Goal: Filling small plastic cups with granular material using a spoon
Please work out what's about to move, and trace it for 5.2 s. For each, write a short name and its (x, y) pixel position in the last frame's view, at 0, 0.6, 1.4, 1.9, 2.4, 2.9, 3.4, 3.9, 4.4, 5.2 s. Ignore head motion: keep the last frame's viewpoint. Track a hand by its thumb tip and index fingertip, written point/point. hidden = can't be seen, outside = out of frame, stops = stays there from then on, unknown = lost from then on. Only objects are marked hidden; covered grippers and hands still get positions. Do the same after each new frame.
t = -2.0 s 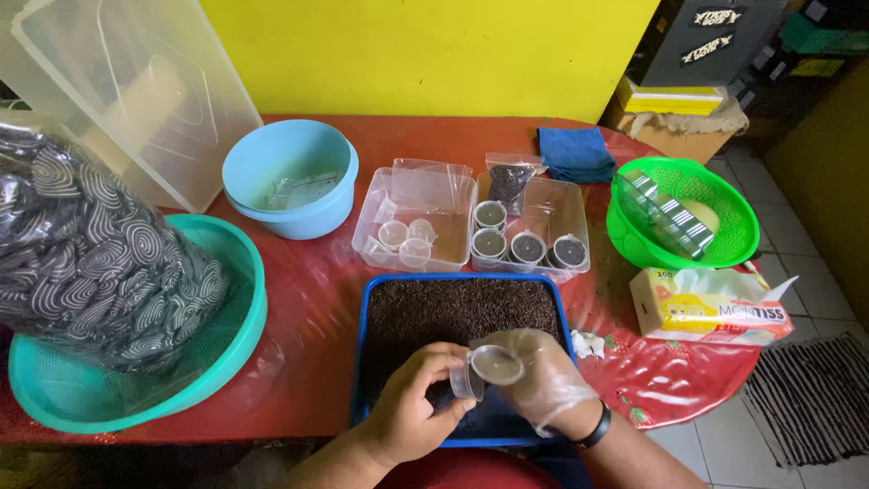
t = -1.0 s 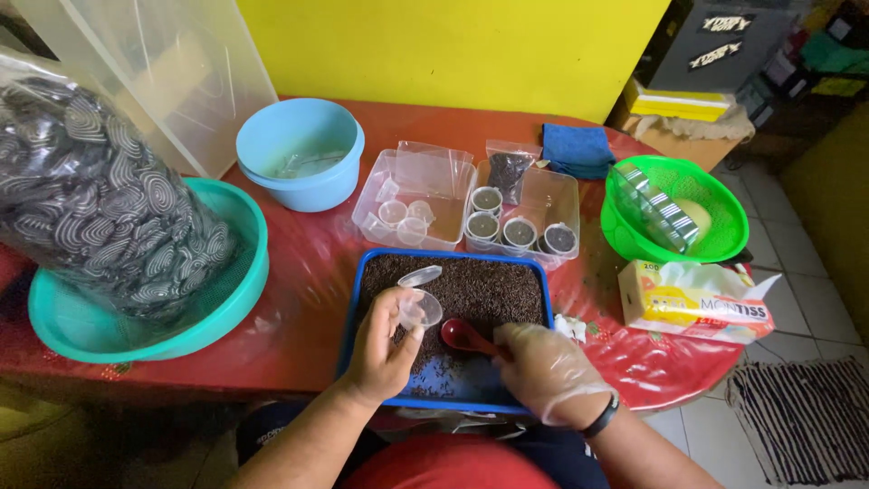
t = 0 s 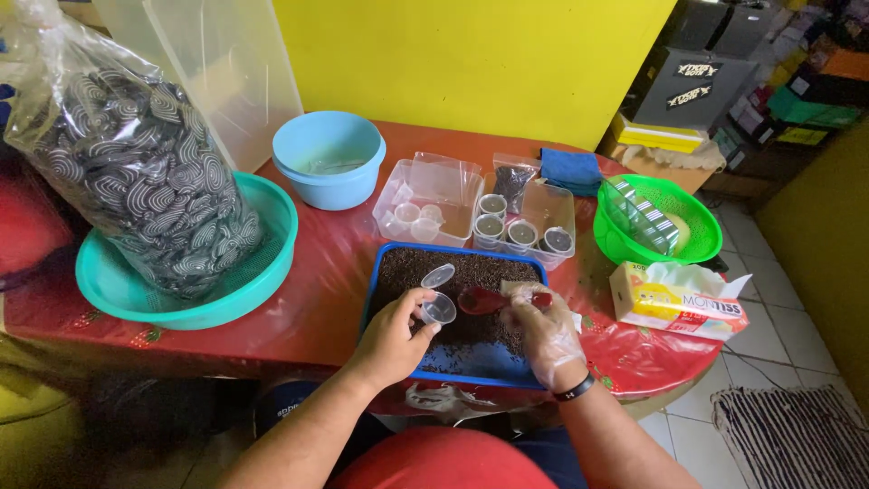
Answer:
red plastic spoon: (497, 300) (486, 343) (483, 329) (480, 317) (477, 345) (480, 326) (476, 323) (486, 350) (474, 347) (489, 320)
right hand: (510, 297)/(502, 298) (491, 329)/(490, 334) (489, 320)/(484, 319) (493, 328)/(490, 326) (487, 333)/(472, 336) (483, 322)/(479, 319) (489, 329)/(486, 323) (492, 335)/(485, 336) (480, 351)/(477, 345) (499, 324)/(502, 315)

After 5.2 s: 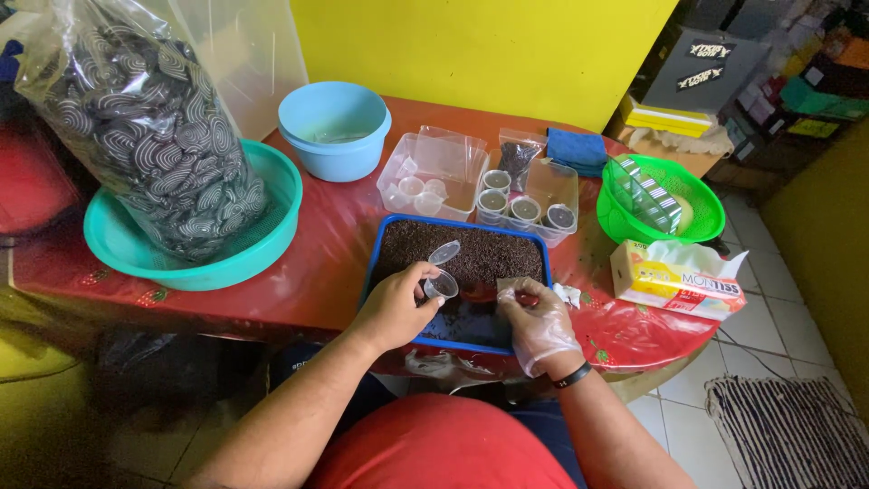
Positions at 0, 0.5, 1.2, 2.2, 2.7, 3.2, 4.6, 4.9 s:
red plastic spoon: (492, 293) (486, 282) (475, 322) (492, 286) (495, 286) (476, 307) (505, 316) (510, 309)
right hand: (501, 297)/(504, 288) (497, 290)/(497, 285) (479, 313)/(477, 310) (505, 289)/(505, 281) (505, 290)/(505, 286) (484, 299)/(482, 298) (511, 318)/(509, 309) (518, 311)/(515, 303)

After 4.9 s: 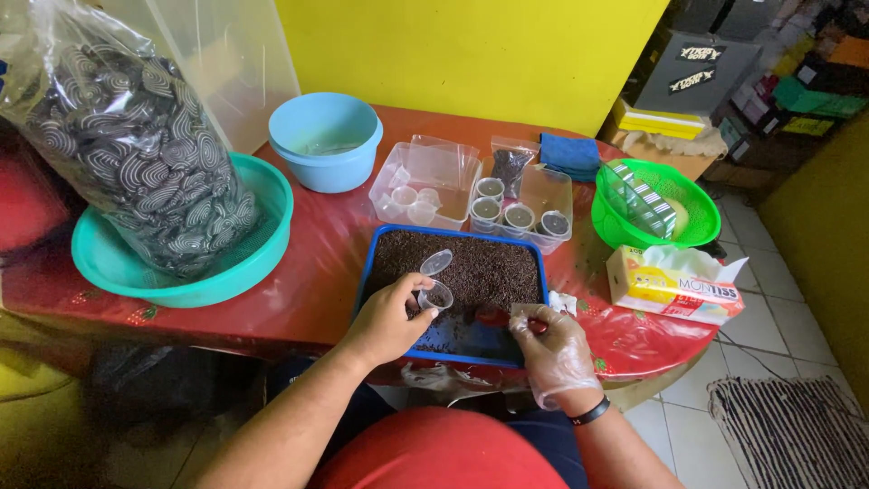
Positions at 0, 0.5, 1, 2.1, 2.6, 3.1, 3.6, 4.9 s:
red plastic spoon: (505, 319) (487, 291) (488, 322) (501, 336) (512, 323) (497, 314) stops
right hand: (514, 321)/(511, 313) (506, 298)/(503, 290) (492, 327)/(491, 318) (510, 337)/(509, 326) (519, 327)/(518, 318) (507, 317)/(504, 309) (507, 327)/(505, 315) (512, 316)/(511, 306)

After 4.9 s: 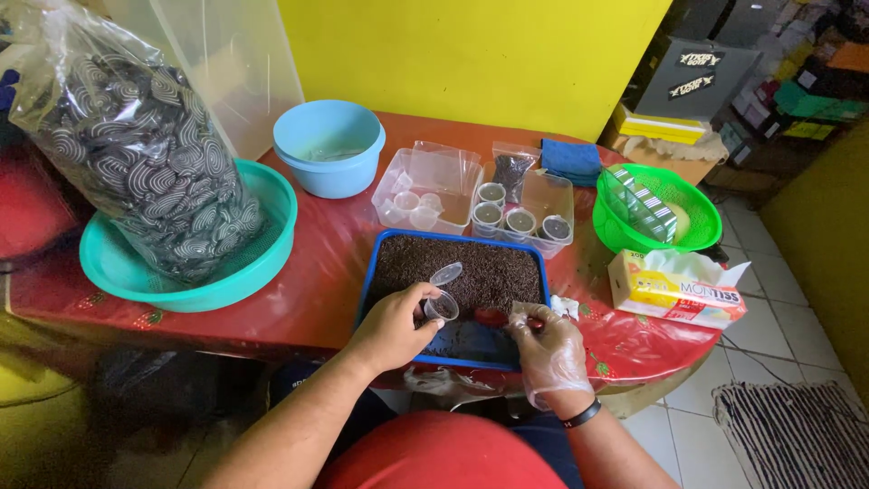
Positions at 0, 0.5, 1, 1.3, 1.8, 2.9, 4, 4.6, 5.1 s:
red plastic spoon: (505, 319) (501, 314) (508, 322) (493, 311) (500, 327) (504, 320) (525, 348) (532, 321) (532, 324)
right hand: (514, 320)/(513, 311) (512, 321)/(507, 312) (517, 321)/(514, 317) (509, 325)/(502, 313) (508, 326)/(506, 324) (512, 316)/(511, 315) (542, 347)/(538, 343) (547, 327)/(544, 335) (549, 330)/(545, 333)

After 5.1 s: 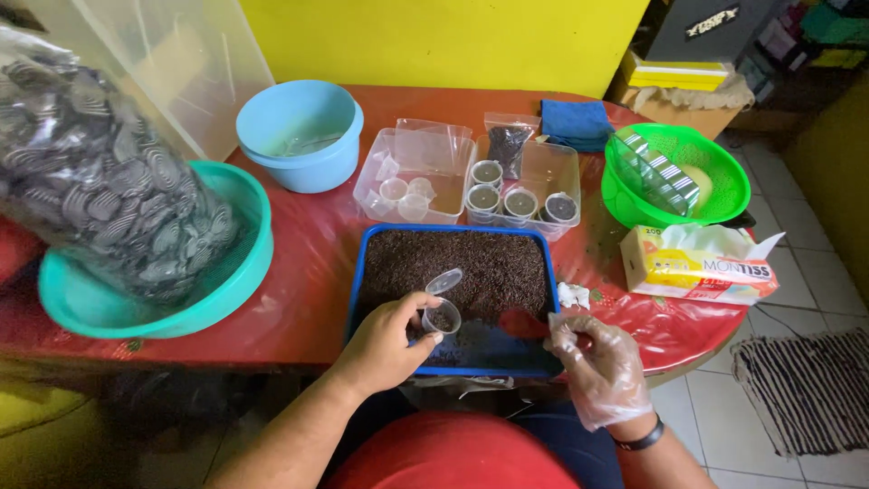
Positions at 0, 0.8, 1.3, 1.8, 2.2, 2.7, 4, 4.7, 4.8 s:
small clear plastic cup with hinged lid: (440, 318) (445, 321) (443, 320) (444, 320) (441, 319) (442, 320) (432, 310) (421, 303) (421, 303)
red plastic spoon: (538, 329) (553, 304) (507, 296) (528, 312) (491, 302) (532, 329) (458, 343) (494, 340) (490, 345)
left hand: (435, 338)/(439, 304) (437, 343)/(445, 303) (436, 342)/(441, 303) (438, 343)/(441, 304) (436, 341)/(440, 303) (436, 343)/(440, 304) (427, 333)/(433, 297) (418, 326)/(418, 290) (418, 326)/(419, 290)
right hand: (557, 336)/(553, 337) (575, 306)/(569, 312) (535, 310)/(534, 312) (543, 311)/(540, 314) (517, 320)/(515, 315) (551, 323)/(547, 325) (476, 345)/(479, 358) (512, 319)/(510, 325) (497, 327)/(493, 329)

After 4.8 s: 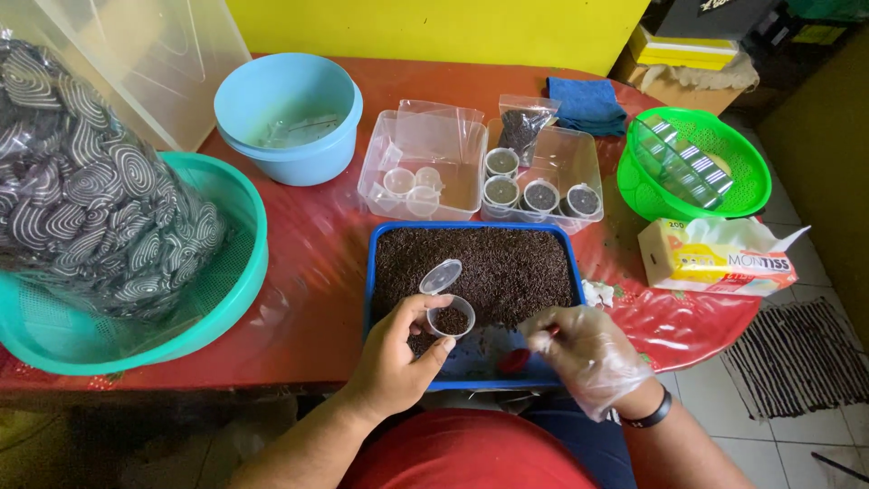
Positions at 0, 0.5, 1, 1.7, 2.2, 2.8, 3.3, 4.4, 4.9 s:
red plastic spoon: (521, 356) (504, 329) (455, 362) (487, 325) (508, 323) (517, 330) (531, 300) (523, 315) (517, 329)
right hand: (529, 338)/(522, 338) (517, 324)/(507, 315) (458, 350)/(465, 371) (490, 314)/(479, 311) (526, 321)/(512, 313) (528, 334)/(517, 330) (551, 312)/(547, 320) (535, 325)/(529, 318) (530, 335)/(526, 336)

